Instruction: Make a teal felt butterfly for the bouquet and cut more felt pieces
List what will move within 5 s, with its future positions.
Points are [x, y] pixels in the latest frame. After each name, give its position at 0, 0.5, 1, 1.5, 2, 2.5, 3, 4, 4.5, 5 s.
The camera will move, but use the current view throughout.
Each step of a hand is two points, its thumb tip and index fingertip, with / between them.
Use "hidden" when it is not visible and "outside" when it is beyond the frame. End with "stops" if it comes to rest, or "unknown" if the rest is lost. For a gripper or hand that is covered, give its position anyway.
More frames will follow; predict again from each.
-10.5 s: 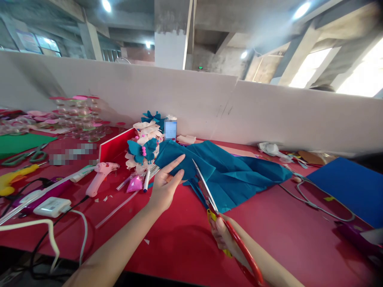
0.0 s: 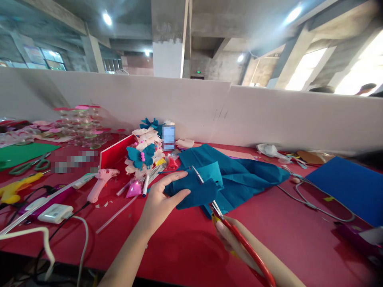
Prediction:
red and yellow handled scissors: [219, 216] [220, 218] [220, 218] [220, 220] [221, 222] [223, 224] [225, 226] hidden hidden [228, 232]
small folded teal felt piece: [193, 187] [193, 190] [190, 190] [191, 191] [190, 192] [190, 195] [189, 197] [187, 200] [186, 202] [184, 204]
left hand: [188, 188]/[186, 174] [186, 189]/[177, 164] [185, 187]/[172, 164] [184, 188]/[184, 176] [184, 188]/[184, 176] [182, 187]/[183, 177] [182, 188]/[184, 178] [181, 190]/[184, 180] [181, 192]/[184, 179] [181, 194]/[184, 181]
right hand: [213, 223]/[221, 238] [215, 227]/[226, 240] [216, 227]/[226, 241] [217, 224]/[226, 243] [218, 228]/[227, 246] unknown

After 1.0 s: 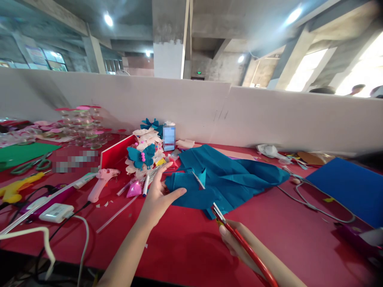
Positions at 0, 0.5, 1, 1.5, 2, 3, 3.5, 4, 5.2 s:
red and yellow handled scissors: [220, 218] [220, 220] [221, 222] [223, 224] [224, 226] hidden hidden [228, 232] hidden
small folded teal felt piece: [190, 191] [191, 191] [190, 192] [190, 195] [189, 197] [187, 200] [186, 202] [184, 204] [178, 206]
left hand: [184, 187]/[172, 164] [184, 188]/[184, 176] [184, 188]/[184, 177] [182, 187]/[183, 177] [182, 188]/[184, 178] [181, 190]/[184, 180] [181, 192]/[184, 179] [181, 194]/[184, 181] [177, 194]/[183, 186]

